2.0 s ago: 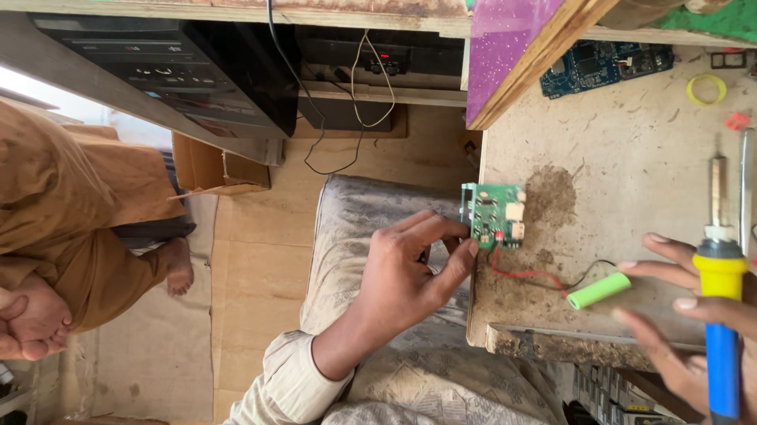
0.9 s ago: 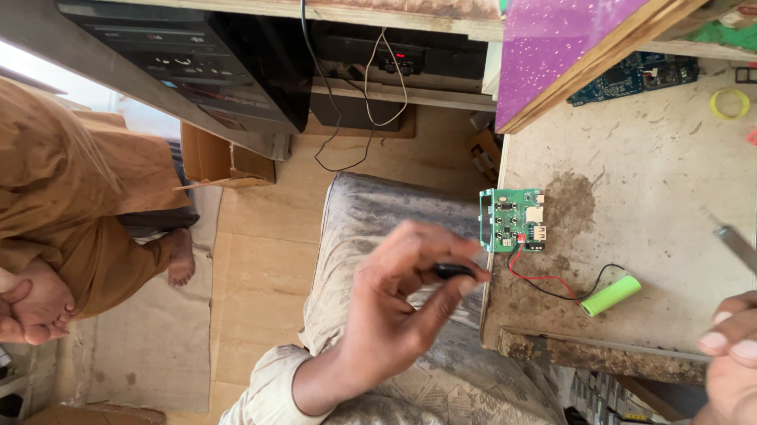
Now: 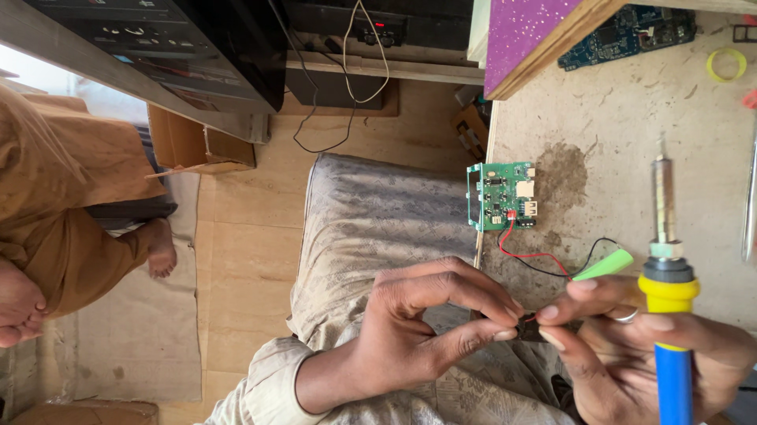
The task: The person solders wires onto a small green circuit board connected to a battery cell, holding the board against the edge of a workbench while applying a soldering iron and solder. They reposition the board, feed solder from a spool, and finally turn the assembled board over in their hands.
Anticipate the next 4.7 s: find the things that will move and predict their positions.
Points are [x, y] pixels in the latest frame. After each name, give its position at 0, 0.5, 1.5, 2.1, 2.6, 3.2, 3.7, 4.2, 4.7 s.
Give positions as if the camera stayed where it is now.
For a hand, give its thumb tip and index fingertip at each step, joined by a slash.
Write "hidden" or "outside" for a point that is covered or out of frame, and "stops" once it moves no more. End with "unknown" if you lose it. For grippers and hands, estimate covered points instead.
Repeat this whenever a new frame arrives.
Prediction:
blue and yellow soldering iron: [668, 293] [662, 287] [698, 317] [686, 299] outside outside [672, 424] outside outside
small black disc component with wires: [524, 327] [527, 325] [528, 335] [538, 309] [506, 315] [489, 307] [512, 317] [491, 326] [469, 285]
left hand: [505, 332]/[500, 324] [506, 330]/[518, 334] [519, 377]/[548, 371] [535, 354]/[557, 358] [497, 329]/[497, 326] [480, 327]/[484, 320] [496, 322]/[501, 313] [496, 336]/[486, 319] [473, 303]/[466, 293]
right hand: [600, 323]/[618, 284] [573, 354]/[649, 324] [639, 350]/[589, 294] [684, 331]/[646, 296] outside outside/[694, 327] outside/[656, 406] outside outside

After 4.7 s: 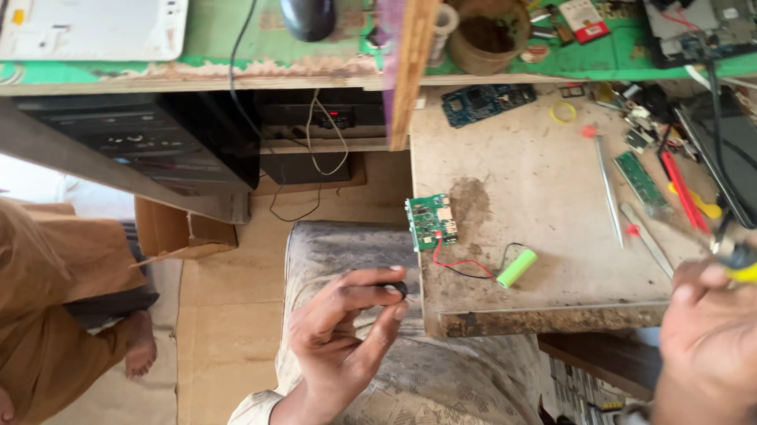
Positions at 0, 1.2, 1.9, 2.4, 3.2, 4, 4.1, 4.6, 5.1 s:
blue and yellow soldering iron: [740, 262] [574, 100] stops
right hand: [755, 290]/[739, 266] [586, 118]/[588, 98] [581, 122]/[585, 105] [581, 120]/[586, 104] stops

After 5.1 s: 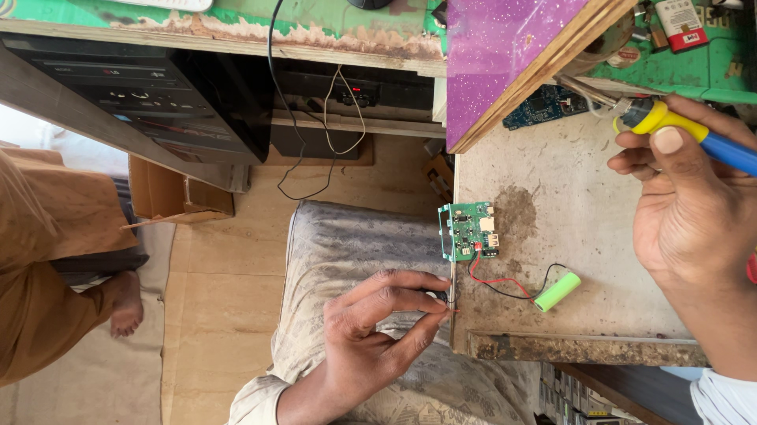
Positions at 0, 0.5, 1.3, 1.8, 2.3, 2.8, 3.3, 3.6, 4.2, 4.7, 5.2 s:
blue and yellow soldering iron: [653, 117] [652, 116] [650, 115] [650, 115] [664, 115] [727, 333] [659, 322] [594, 242] [546, 205] [566, 219] [591, 212]
small green circuit board: [471, 230] [471, 230] [471, 230] [471, 230] [471, 230] [471, 230] [471, 230] [471, 230] [469, 235] [473, 245] [480, 255]
small black disc component with wires: [436, 296] [437, 296] [439, 296] [439, 296] [438, 291] [443, 285] [445, 291] [446, 296] [440, 294] [443, 291] [453, 304]
left hand: [442, 311]/[436, 304] [442, 312]/[436, 305] [443, 311]/[438, 304] [443, 311]/[437, 303] [444, 306]/[435, 300] [447, 299]/[441, 291] [457, 301]/[448, 285] [453, 301]/[445, 289] [450, 303]/[444, 287] [454, 300]/[446, 284] [466, 313]/[458, 295]
right hand: [664, 141]/[670, 117] [662, 143]/[670, 121] [659, 143]/[668, 118] [661, 141]/[666, 115] [681, 145]/[686, 122] [726, 357]/[714, 338] [594, 351]/[608, 330] [536, 283]/[572, 271] [507, 272]/[529, 240] [511, 289]/[539, 260] [509, 309]/[559, 254]

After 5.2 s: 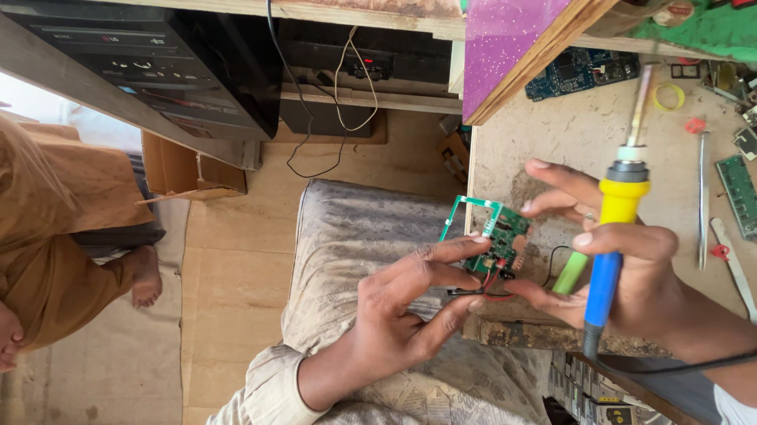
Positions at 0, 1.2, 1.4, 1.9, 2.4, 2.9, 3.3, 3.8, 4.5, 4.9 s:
blue and yellow soldering iron: [623, 195] [719, 384] [732, 370] outside outside [682, 360] [622, 345] [694, 374] [638, 368] [635, 363]
small green circuit board: [494, 240] [547, 326] [561, 345] outside outside [503, 399] [497, 361] [512, 357] [513, 352] [518, 353]
light green battery cell: [571, 272] [516, 285] [516, 297] [530, 319] [550, 354] [533, 318] [533, 312] [540, 313] stops
small black disc component with wires: [464, 292] [467, 358] hidden hidden hidden outside [464, 391] [478, 387] hidden hidden
left hand: [478, 301]/[469, 282] [520, 373]/[522, 355] [535, 411]/[539, 396] outside outside outside [469, 405]/[466, 390] [483, 398]/[482, 381] [476, 408]/[479, 396] [489, 400]/[512, 387]
right hand: [525, 297]/[583, 241] [657, 389]/[613, 313] [622, 376]/[662, 312] outside/[644, 316] outside/[653, 319] [642, 403]/[551, 350] [556, 380]/[589, 381] [585, 378]/[639, 377] [566, 389]/[589, 401] [559, 387]/[580, 394]

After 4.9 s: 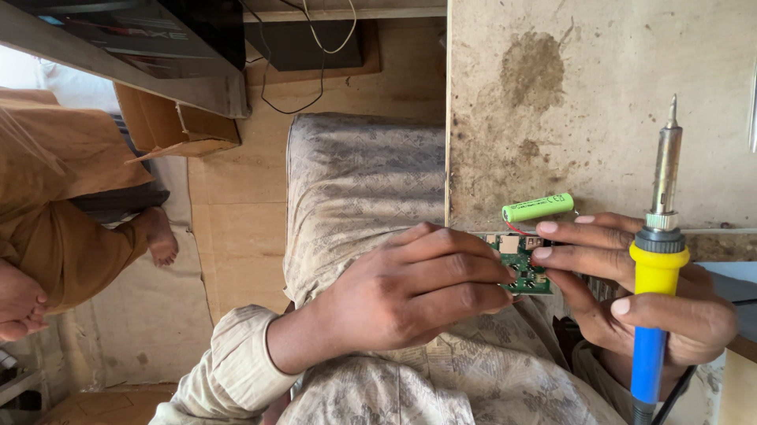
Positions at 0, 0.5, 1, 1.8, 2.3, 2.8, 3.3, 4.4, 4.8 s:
blue and yellow soldering iron: [658, 262] [659, 260] [657, 258] [660, 257] [660, 261] [676, 264] [683, 264] [674, 263] [670, 265]
left hand: [479, 314]/[504, 297] [482, 306]/[523, 286] [483, 295]/[530, 279] [488, 286]/[526, 278] [487, 287]/[528, 280] [493, 296]/[525, 278] [493, 298]/[518, 280] [481, 310]/[506, 291] [486, 309]/[515, 294]
right hand: [565, 297]/[589, 302] [600, 301]/[560, 262] [630, 303]/[560, 251] [605, 297]/[554, 258] [604, 304]/[552, 261] [607, 303]/[563, 252] [568, 296]/[560, 259] [625, 305]/[553, 244] [626, 309]/[555, 244]

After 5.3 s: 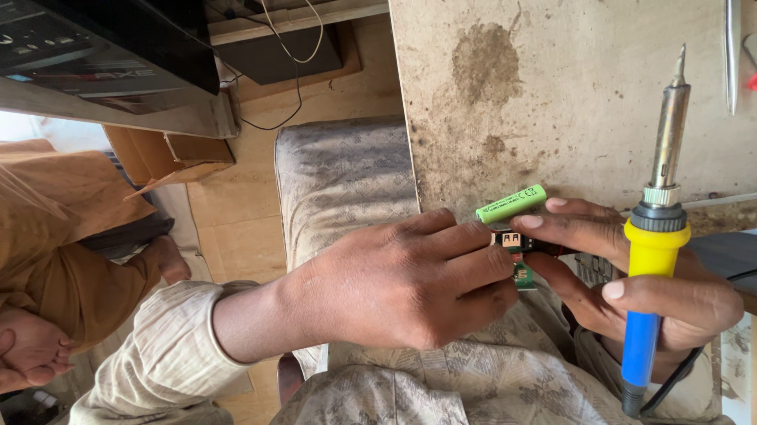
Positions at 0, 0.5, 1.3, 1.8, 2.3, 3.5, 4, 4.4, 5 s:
blue and yellow soldering iron: [656, 242] [660, 244] [698, 242] [756, 75] outside hidden outside outside outside
white spool of solder wire: hidden hidden hidden hidden hidden hidden [615, 49] [605, 41] [598, 41]
left hand: [470, 305]/[495, 286] [458, 303]/[501, 285] [463, 289]/[501, 276] [458, 295]/[494, 275] [455, 294]/[483, 279] [464, 289]/[488, 275] [456, 294]/[474, 280] [458, 294]/[479, 279] [461, 299]/[472, 283]
right hand: [617, 290]/[539, 231] [608, 288]/[540, 240] [644, 326]/[598, 263] outside/[742, 202] outside outside [618, 87]/[651, 52] [592, 69]/outside [574, 88]/[666, 29]

